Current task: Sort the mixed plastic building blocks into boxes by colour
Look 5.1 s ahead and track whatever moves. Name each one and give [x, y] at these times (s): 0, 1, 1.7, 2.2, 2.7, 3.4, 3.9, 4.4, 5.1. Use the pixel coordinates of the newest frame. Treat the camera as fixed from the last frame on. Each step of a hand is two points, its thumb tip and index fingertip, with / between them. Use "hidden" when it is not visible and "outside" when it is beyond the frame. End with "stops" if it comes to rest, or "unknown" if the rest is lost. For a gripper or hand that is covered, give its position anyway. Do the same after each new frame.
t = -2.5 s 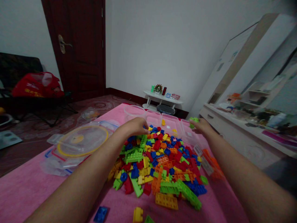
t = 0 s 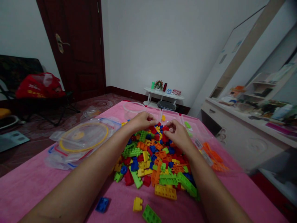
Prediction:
bunch of red blocks: [165, 129] [156, 119] [152, 114] stops
bunch of blue blocks: hidden hidden hidden hidden hidden [154, 126] [148, 123] [130, 113] [130, 113]
left hand: [159, 123]/[156, 127] [141, 115]/[144, 114] [135, 134]/[136, 126] [135, 134]/[138, 128] [135, 135]/[138, 131] [160, 117]/[162, 122] [153, 112]/[156, 115] [144, 100]/[141, 97] [150, 137]/[151, 130]
right hand: [166, 132]/[167, 127] [154, 115]/[157, 113] [147, 136]/[143, 129] [139, 155]/[132, 150] [172, 146]/[172, 146] [166, 125]/[161, 121] [170, 118]/[168, 118] [177, 116]/[175, 116] [168, 140]/[164, 135]

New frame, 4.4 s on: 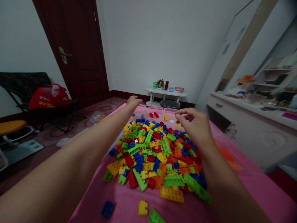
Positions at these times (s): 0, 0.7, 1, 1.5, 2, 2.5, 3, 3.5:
bunch of green blocks: hidden hidden [156, 125] [166, 120] [195, 125] stops
left hand: [144, 101]/[141, 98] [153, 138]/[153, 131] [156, 129]/[157, 123] [167, 119]/[165, 118] [155, 117]/[156, 120] [152, 121]/[153, 123] [152, 145]/[151, 139] [153, 131]/[156, 127]
right hand: [177, 115]/[175, 115] [172, 140]/[167, 135] [173, 129]/[169, 129] [164, 119]/[166, 118] [197, 112]/[200, 110] [157, 139]/[151, 130] [161, 139]/[156, 134] [169, 134]/[164, 132]

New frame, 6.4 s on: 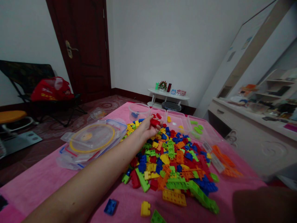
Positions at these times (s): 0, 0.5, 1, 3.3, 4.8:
bunch of red blocks: [155, 123] [153, 125] [158, 116] stops

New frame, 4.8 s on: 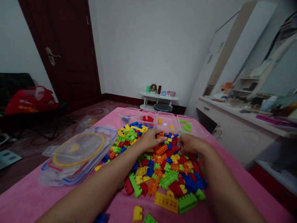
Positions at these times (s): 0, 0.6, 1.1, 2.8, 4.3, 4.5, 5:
bunch of green blocks: hidden hidden [161, 128] [185, 126] stops
bunch of yellow blocks: hidden hidden hidden hidden [149, 150] [152, 147] [162, 129]
left hand: [167, 138]/[164, 132] [135, 138]/[137, 133] [157, 124]/[156, 124] [150, 127]/[153, 125] [134, 149]/[135, 143] [134, 151]/[137, 146] [157, 122]/[155, 121]
right hand: [184, 154]/[181, 151] [167, 145]/[163, 139] [165, 127]/[162, 127] [187, 111]/[185, 114] [152, 153]/[149, 148] [153, 150]/[152, 145] [164, 121]/[160, 123]

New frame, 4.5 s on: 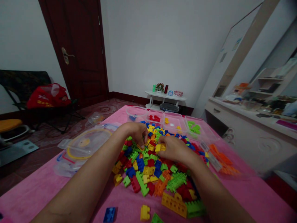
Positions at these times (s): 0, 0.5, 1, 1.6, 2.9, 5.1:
bunch of yellow blocks: [160, 147] [170, 130] [180, 123] [169, 121] stops
bunch of orange blocks: hidden hidden hidden [169, 142] [168, 141] [226, 160]
left hand: [142, 150]/[145, 145] [167, 122]/[165, 121] [160, 125]/[160, 125] [166, 138]/[168, 135] [162, 155]/[164, 149] [166, 153]/[167, 150]
right hand: [160, 150]/[160, 145] [174, 122]/[170, 123] [181, 113]/[181, 113] [174, 129]/[174, 127] [170, 145]/[170, 140] [172, 141]/[166, 139]

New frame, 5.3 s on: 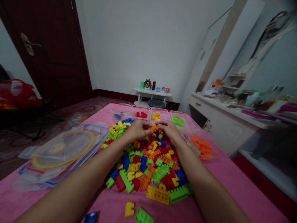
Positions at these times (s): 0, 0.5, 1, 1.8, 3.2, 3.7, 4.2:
bunch of orange blocks: [155, 129] [154, 125] [199, 144] stops
pile of mixed building blocks: [144, 157] [144, 157] [144, 157] [144, 157] [150, 150] [153, 153] [153, 147]
small yellow block: [129, 209] [129, 209] [129, 209] [129, 209] [129, 209] [130, 201] hidden
long yellow block: [158, 195] [158, 195] [158, 195] [158, 195] hidden hidden [161, 185]
left hand: [153, 132]/[154, 131] [153, 126]/[152, 126] [141, 125]/[142, 125] [133, 110]/[133, 109] [120, 92]/[122, 91] [136, 109]/[138, 108] [137, 113]/[138, 114]
right hand: [158, 126]/[155, 124] [155, 122]/[156, 119] [188, 127]/[188, 125] [143, 144]/[138, 135] [103, 167]/[106, 163] outside/[118, 213] [130, 143]/[130, 139]

